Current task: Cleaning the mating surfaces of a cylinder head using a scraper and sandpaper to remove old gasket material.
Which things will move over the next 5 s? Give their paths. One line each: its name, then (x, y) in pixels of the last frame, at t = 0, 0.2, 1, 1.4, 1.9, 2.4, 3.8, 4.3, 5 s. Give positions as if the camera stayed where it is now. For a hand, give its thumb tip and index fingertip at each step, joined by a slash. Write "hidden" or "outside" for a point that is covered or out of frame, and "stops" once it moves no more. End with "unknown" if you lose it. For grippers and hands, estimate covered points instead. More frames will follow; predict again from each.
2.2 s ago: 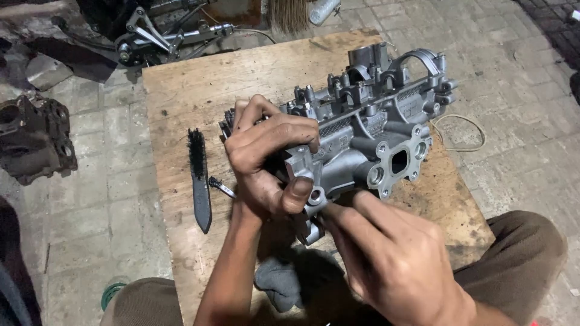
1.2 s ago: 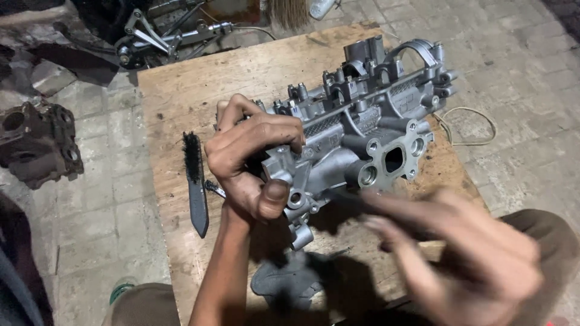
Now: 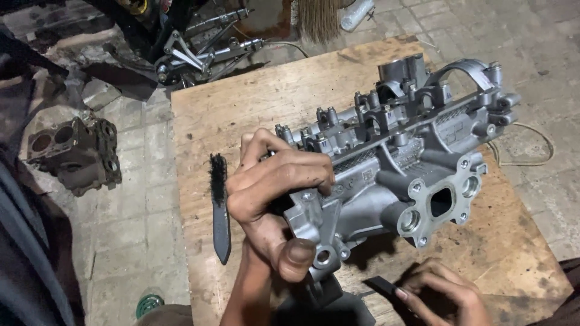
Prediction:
silver aluminium cylinder head: (379, 165) (382, 165) (383, 175) (377, 174) (377, 176) (384, 179) (379, 171) (376, 176) (375, 178)
flat metal scraper blade: (384, 289) (397, 278) hidden hidden hidden hidden hidden hidden (402, 280)
grey cloth rag: (331, 312) (331, 312) (357, 264) (351, 225) (398, 268) (358, 235) (405, 258) (384, 229) (479, 306)
left hand: (313, 255)/(337, 191) (313, 258)/(339, 184) (309, 258)/(334, 186) (305, 249)/(330, 184) (309, 258)/(333, 190) (311, 258)/(334, 187) (301, 216)/(329, 167) (312, 248)/(337, 184) (306, 249)/(332, 184)
right hand: (399, 299)/(404, 299) (399, 288)/(409, 271) (367, 272)/(402, 245) (340, 285)/(335, 241) (420, 306)/(446, 296) (337, 270)/(331, 264) (445, 224)/(511, 216) (341, 251)/(331, 249) (538, 293)/(557, 263)

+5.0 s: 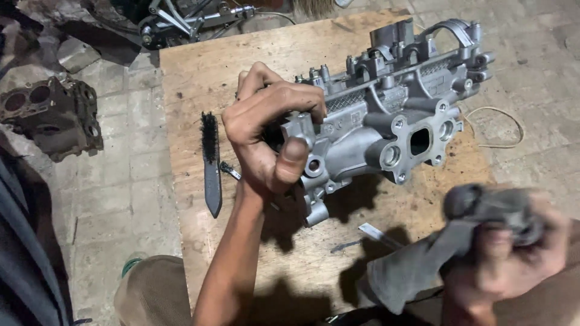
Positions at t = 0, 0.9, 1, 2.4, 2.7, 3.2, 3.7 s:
silver aluminium cylinder head: (366, 104) (365, 109) (367, 105) (378, 134) (366, 145) (378, 129) (374, 117)
grey cloth rag: (449, 240) (339, 206) (360, 251) (350, 261) stops
left hand: (307, 151)/(328, 123) (301, 162)/(326, 128) (300, 159)/(326, 125) (340, 238)/(293, 156) (306, 225)/(287, 193) (318, 207)/(281, 175) (307, 205)/(271, 177)
right hand: (497, 228)/(515, 205) (332, 247)/(341, 214) (352, 278)/(364, 239) (415, 198)/(434, 185) (413, 207)/(430, 197) (412, 185)/(440, 177) (447, 191)/(456, 189)

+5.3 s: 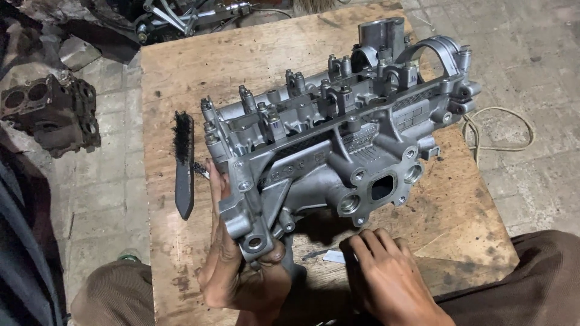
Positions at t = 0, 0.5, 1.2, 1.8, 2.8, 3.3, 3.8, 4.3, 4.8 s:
silver aluminium cylinder head: hidden (334, 140) (341, 137) (343, 133) stops
flat metal scraper blade: (337, 257) (326, 240) (288, 181) hidden hidden hidden hidden hidden hidden
right hand: (370, 282)/(357, 241) (367, 285)/(357, 263) (325, 177)/(305, 178) (319, 180)/(295, 182) (323, 177)/(293, 181) (311, 182)/(293, 185) (299, 201)/(315, 205) (295, 190)/(307, 192) (303, 176)/(329, 181)

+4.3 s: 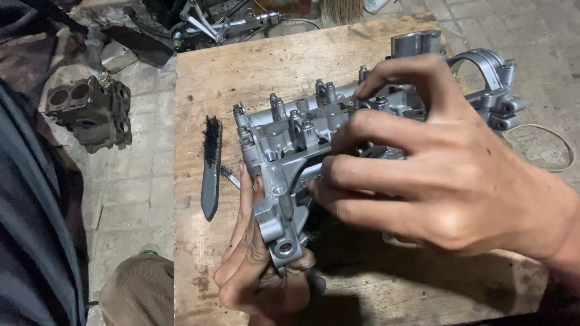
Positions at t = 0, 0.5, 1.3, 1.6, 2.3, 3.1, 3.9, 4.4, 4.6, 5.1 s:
left hand: (317, 251)/(279, 197) (310, 252)/(275, 197) (310, 243)/(274, 196) (311, 242)/(280, 196) (304, 258)/(269, 196) (303, 252)/(273, 199) (304, 243)/(273, 200) (303, 265)/(277, 196) (301, 252)/(279, 195) (307, 244)/(274, 193)
right hand: (311, 198)/(323, 200) (320, 185)/(346, 190) (315, 187)/(338, 196) (315, 197)/(338, 193) (320, 204)/(312, 200) (340, 219)/(335, 212) (341, 212)/(330, 200) (338, 193)/(337, 182) (311, 200)/(327, 202) (326, 189)/(332, 191)

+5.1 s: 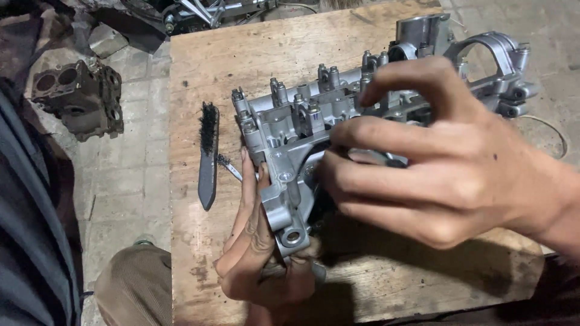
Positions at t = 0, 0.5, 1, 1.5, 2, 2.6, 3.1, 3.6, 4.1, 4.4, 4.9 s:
silver aluminium cylinder head: (364, 127) (359, 130) (342, 127) (333, 134) (347, 128) (350, 133) (353, 131) (356, 129) stops
flat metal scraper blade: hidden hidden hidden hidden hidden (421, 207) (428, 221) (431, 220) (433, 219) (414, 216) (369, 247)
left hand: (311, 234)/(277, 180) (306, 224)/(268, 175) (311, 215)/(275, 174) (312, 217)/(265, 169) (300, 223)/(263, 177) (305, 217)/(259, 178) (302, 218)/(261, 184) (303, 219)/(262, 186) stops
right hand: (332, 176)/(339, 179) (393, 161)/(375, 162) (379, 164)/(362, 161) (389, 130)/(362, 142) (527, 160)/(523, 139) (420, 215)/(428, 205) (425, 229)/(440, 229) (383, 216)/(394, 221) (439, 221)/(458, 214) (419, 220)/(434, 216) (382, 253)/(383, 242)

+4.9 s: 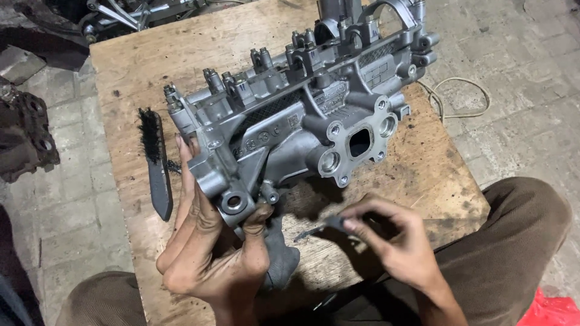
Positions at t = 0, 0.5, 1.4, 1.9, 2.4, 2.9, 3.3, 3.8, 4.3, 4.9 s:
flat metal scraper blade: (335, 223) (351, 225) (389, 210) (389, 200) (385, 214) (387, 208) (364, 192) (349, 186) (352, 191) (355, 187)
left hand: (264, 204)/(214, 170) (262, 191)/(211, 164) (263, 193)/(213, 163) (267, 201)/(219, 167) (267, 200)/(219, 169) (265, 196)/(208, 165) (267, 199)/(211, 168) stops
right hand: (348, 226)/(347, 216) (361, 240)/(356, 229) (389, 198)/(389, 178) (393, 184)/(389, 176) (386, 194)/(385, 193) (389, 214)/(393, 183) (366, 199)/(367, 194) (356, 193)/(357, 196) (356, 199)/(356, 199) (358, 198)/(358, 198)

